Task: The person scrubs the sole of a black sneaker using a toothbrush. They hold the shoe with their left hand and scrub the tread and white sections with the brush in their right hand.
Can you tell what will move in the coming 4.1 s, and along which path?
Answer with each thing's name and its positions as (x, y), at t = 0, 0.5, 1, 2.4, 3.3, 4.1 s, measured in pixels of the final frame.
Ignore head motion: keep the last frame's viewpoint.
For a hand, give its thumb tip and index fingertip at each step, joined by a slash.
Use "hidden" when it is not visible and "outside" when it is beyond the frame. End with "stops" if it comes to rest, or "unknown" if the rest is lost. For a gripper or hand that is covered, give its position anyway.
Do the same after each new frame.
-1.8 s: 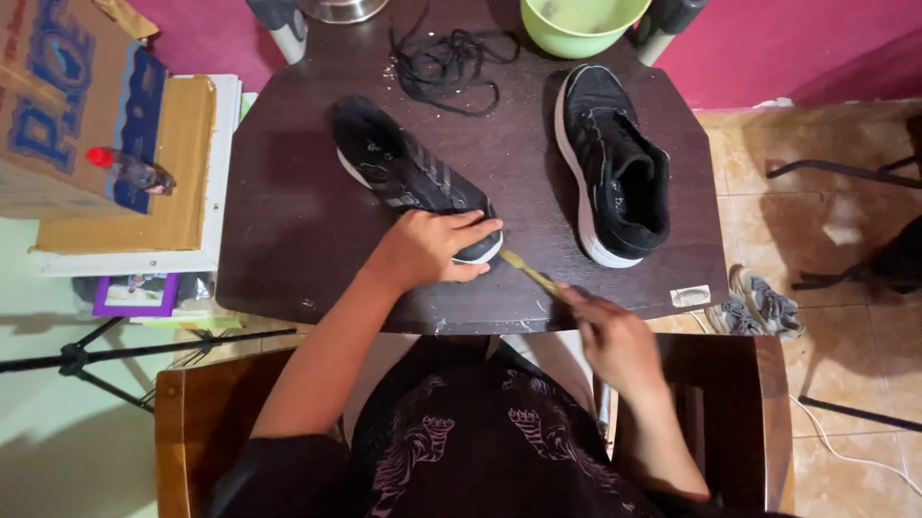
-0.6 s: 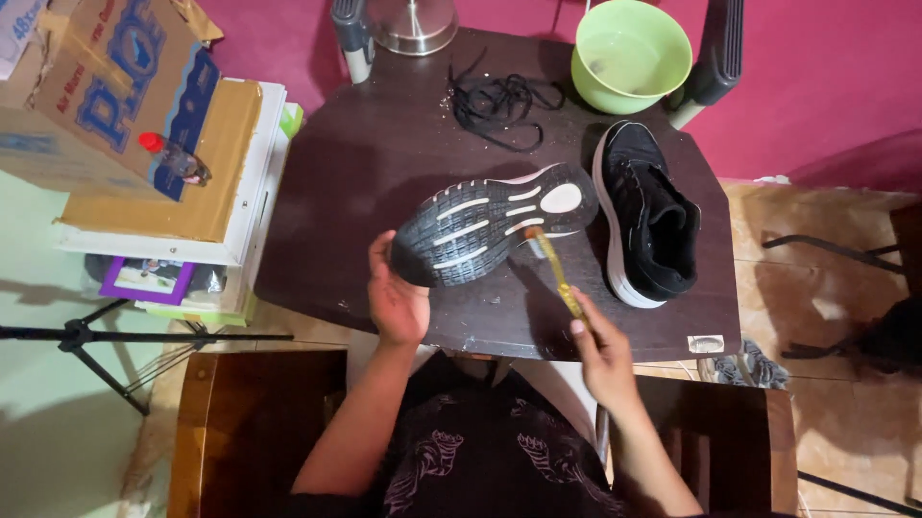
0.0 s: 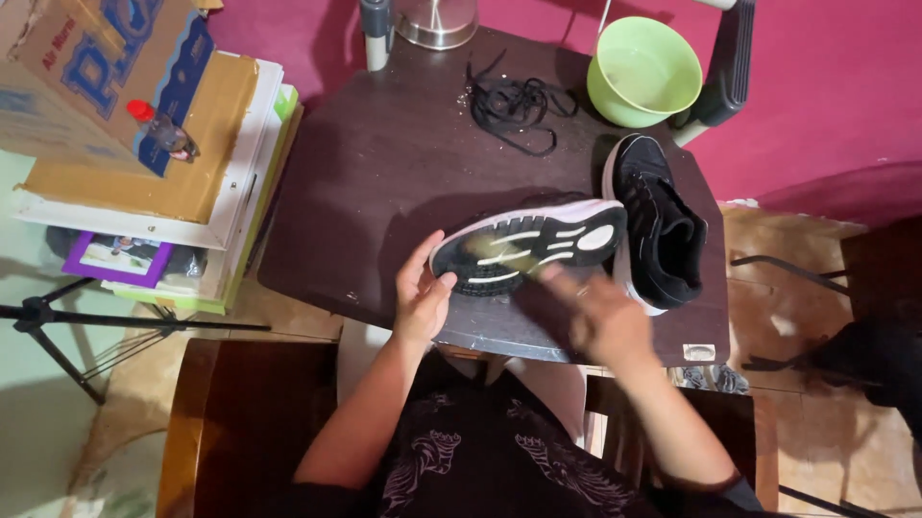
black sneaker with white trim: (526, 243) (515, 239) (513, 232) (506, 220) (512, 224) (515, 230)
yellow toothbrush: (524, 263) (499, 270) (493, 263) (503, 228) (444, 259) (497, 263)
left hand: (453, 275)/(438, 234) (428, 277)/(421, 232) (422, 268)/(414, 226) (410, 254)/(409, 219) stops
right hand: (580, 314)/(551, 276) (561, 301)/(527, 280) (561, 299)/(525, 279) (557, 279)/(528, 248) (511, 284)/(474, 265) (560, 303)/(539, 295)

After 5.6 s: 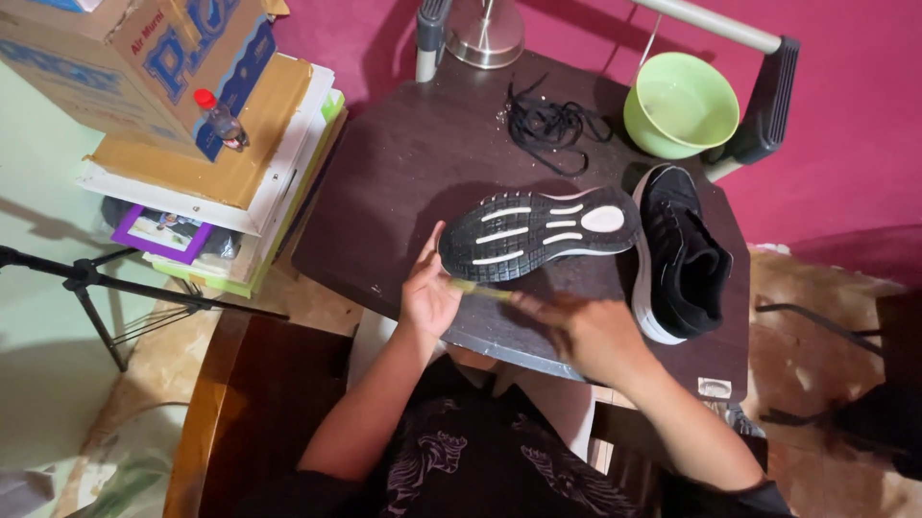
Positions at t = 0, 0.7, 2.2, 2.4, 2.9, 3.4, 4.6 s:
yellow toothbrush: (493, 294) (490, 313) (571, 249) (588, 245) (554, 260) (663, 209) (632, 286)
left hand: (437, 257)/(438, 223) (439, 255)/(439, 224) (449, 193)/(466, 172) (458, 188)/(471, 163) (448, 190)/(468, 174) (442, 183)/(468, 171) (441, 183)/(463, 170)
right hand: (549, 327)/(511, 298) (543, 352)/(514, 327) (616, 308)/(607, 302) (630, 298)/(620, 296) (605, 310)/(584, 292) (689, 275)/(681, 239) (671, 352)/(656, 314)

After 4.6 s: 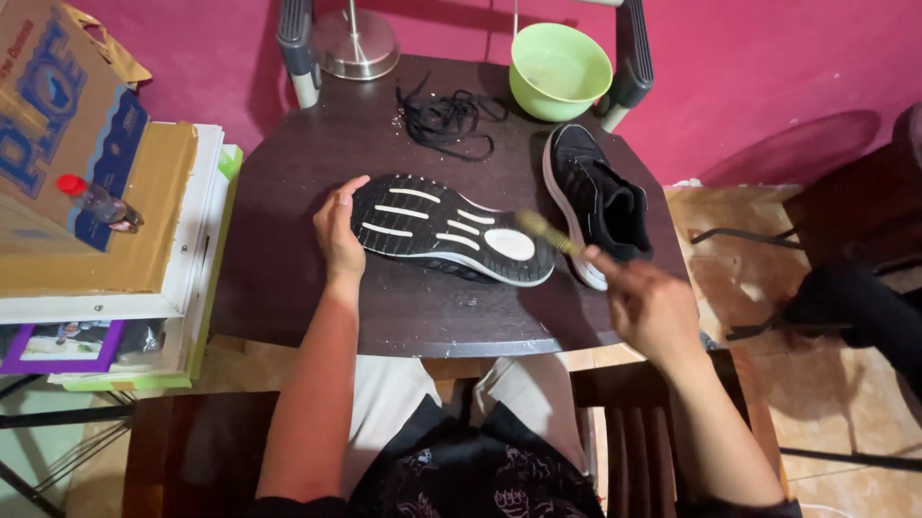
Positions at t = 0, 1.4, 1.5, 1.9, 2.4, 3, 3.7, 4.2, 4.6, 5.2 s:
yellow toothbrush: (562, 242) (597, 234) (573, 276) (590, 259) (581, 283) (570, 271) (559, 230) (562, 232) (581, 256) (520, 281)
right hand: (617, 293)/(591, 261) (627, 286)/(611, 260) (607, 314)/(593, 315) (624, 315)/(609, 291) (624, 330)/(606, 305) (611, 320)/(595, 294) (589, 290)/(579, 256) (595, 297)/(583, 255) (613, 320)/(603, 279) (586, 335)/(556, 291)

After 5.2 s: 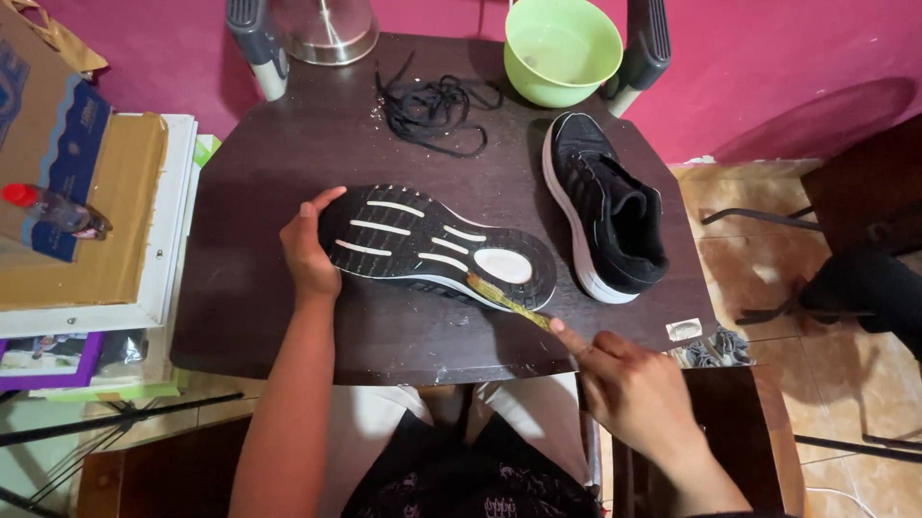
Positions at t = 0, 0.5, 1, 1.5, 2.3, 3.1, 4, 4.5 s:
yellow toothbrush: (516, 307) (495, 279) (518, 300) (549, 315) (544, 323) (501, 256) (541, 262) (477, 254)
right hand: (592, 368)/(557, 321) (564, 337)/(533, 304) (593, 354)/(553, 311) (642, 390)/(590, 331) (640, 389)/(583, 330) (566, 310)/(547, 301) (617, 299)/(595, 297) (544, 289)/(523, 286)

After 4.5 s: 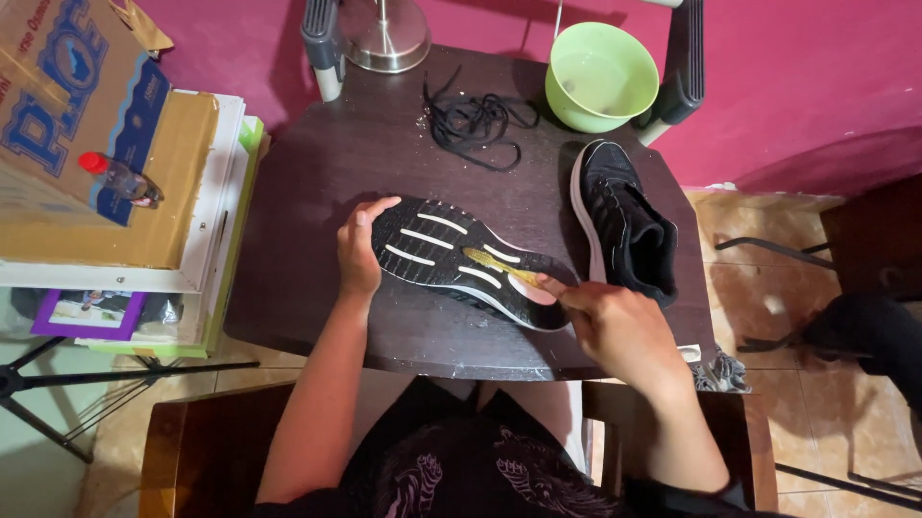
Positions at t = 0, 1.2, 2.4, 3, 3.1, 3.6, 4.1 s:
yellow toothbrush: (509, 269) (571, 311) (575, 313) (553, 305) (565, 289) (561, 290) (562, 313)
right hand: (565, 307)/(546, 301) (631, 363)/(605, 326) (638, 366)/(615, 353) (617, 354)/(593, 347) (625, 341)/(604, 333) (621, 344)/(600, 333) (626, 335)/(602, 321)

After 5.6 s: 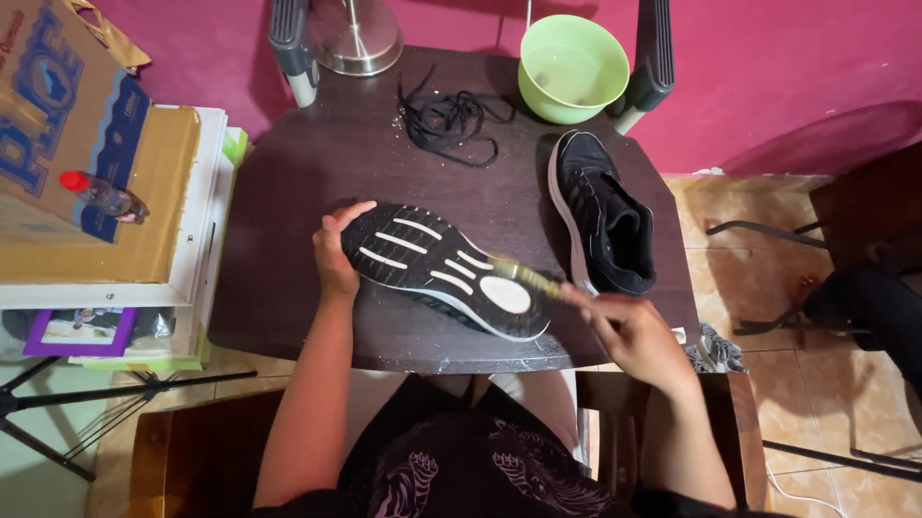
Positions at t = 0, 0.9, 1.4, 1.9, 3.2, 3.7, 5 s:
black sneaker with white trim: (444, 268) (436, 235) (467, 239) (468, 243) (460, 242) stops
yellow toothbrush: (536, 281) (416, 290) (425, 307) (432, 318) (460, 312) (452, 340) (451, 324)
left hand: (324, 217)/(377, 206) (358, 280)/(318, 244) (415, 297)/(379, 258) (396, 330)/(382, 265) (327, 314)/(373, 261) (326, 316)/(374, 260) (341, 319)/(369, 270)
right hand: (587, 321)/(561, 317) (473, 345)/(453, 335) (490, 352)/(458, 326) (495, 356)/(462, 329) (521, 350)/(510, 357) (517, 366)/(487, 358) (503, 360)/(505, 378)

